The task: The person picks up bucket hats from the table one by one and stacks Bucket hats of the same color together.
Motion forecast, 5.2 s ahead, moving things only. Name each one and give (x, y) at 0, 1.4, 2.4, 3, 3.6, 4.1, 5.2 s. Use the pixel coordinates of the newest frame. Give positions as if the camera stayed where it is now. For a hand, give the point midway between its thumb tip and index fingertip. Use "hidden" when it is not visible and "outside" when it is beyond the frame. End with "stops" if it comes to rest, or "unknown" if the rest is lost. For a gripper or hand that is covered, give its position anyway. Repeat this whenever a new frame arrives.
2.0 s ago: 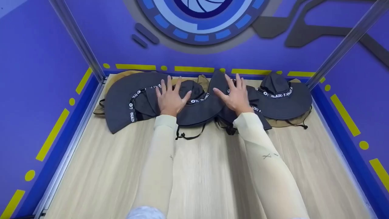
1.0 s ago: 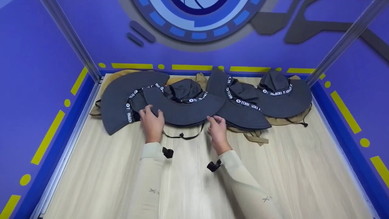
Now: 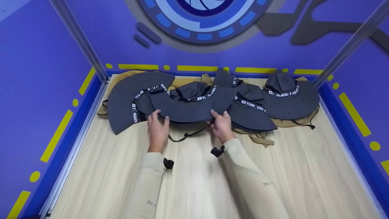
dark grey bucket hat with lettered band: (193, 103) (194, 119) (164, 136) (161, 144) stops
left hand: (166, 116) (153, 106) (128, 127) (126, 137) (149, 128) (187, 150) unknown
right hand: (216, 110) (242, 113) (204, 132) (201, 137) (206, 133) (235, 115) (261, 114)

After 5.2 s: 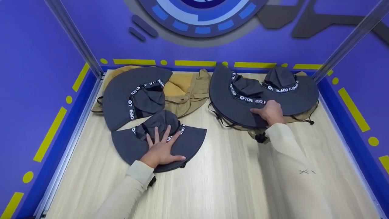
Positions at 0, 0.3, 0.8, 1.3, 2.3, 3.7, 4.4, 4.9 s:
dark grey bucket hat with lettered band: (240, 99) (239, 97) (235, 96) (228, 104) (217, 108) (161, 136) (160, 140) (160, 140)
right hand: (260, 110) (257, 107) (261, 112) (261, 119) (268, 104) (199, 133) stops

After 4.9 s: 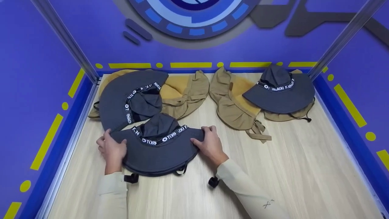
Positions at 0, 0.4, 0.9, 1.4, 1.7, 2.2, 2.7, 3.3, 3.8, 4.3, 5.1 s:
dark grey bucket hat with lettered band: (280, 91) (280, 91) (280, 91) (280, 91) (278, 88) (278, 84) (279, 85) (268, 89) (237, 114) (222, 124) (216, 140)
left hand: (121, 136) (175, 135) unknown
right hand: (198, 135) (204, 130) (240, 112) (275, 105) (285, 107) (290, 100) (290, 99) (276, 105) (244, 136) (233, 149) (264, 136)

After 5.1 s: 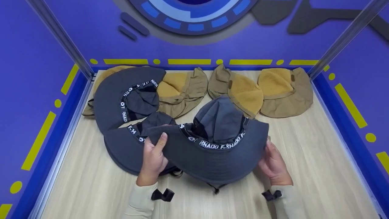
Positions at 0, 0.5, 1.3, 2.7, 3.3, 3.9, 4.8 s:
dark grey bucket hat with lettered band: (214, 143) (193, 128) (158, 135) (157, 139) stops
dark grey bucket hat with lettered band: (126, 96) (126, 96) (126, 96) (126, 96) (126, 96) (126, 94) (152, 80)
left hand: (169, 131) (144, 118) (112, 122) (117, 129) (107, 107) (109, 104) (130, 96)
right hand: (263, 137) (245, 123) (203, 130) (155, 153) (156, 150) unknown

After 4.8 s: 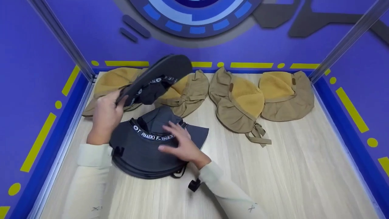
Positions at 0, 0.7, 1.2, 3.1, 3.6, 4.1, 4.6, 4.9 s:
dark grey bucket hat with lettered band: (153, 82) (184, 118) (185, 111) (155, 134) stops
left hand: (130, 98) (156, 120) (135, 109) (131, 127) (169, 144) (170, 137) (179, 137) unknown
right hand: (165, 137) (222, 104) (227, 108) (193, 129) (171, 149) (180, 136) (248, 109) (251, 114)

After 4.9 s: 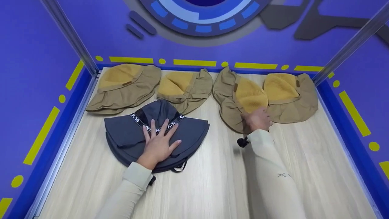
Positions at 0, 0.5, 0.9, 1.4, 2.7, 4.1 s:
tan and yellow bucket hat with ties: (241, 100) (242, 100) (245, 100) (258, 105) (249, 139) (247, 137)
right hand: (254, 115) (257, 109) (254, 108) (264, 114) (270, 135) (291, 113)

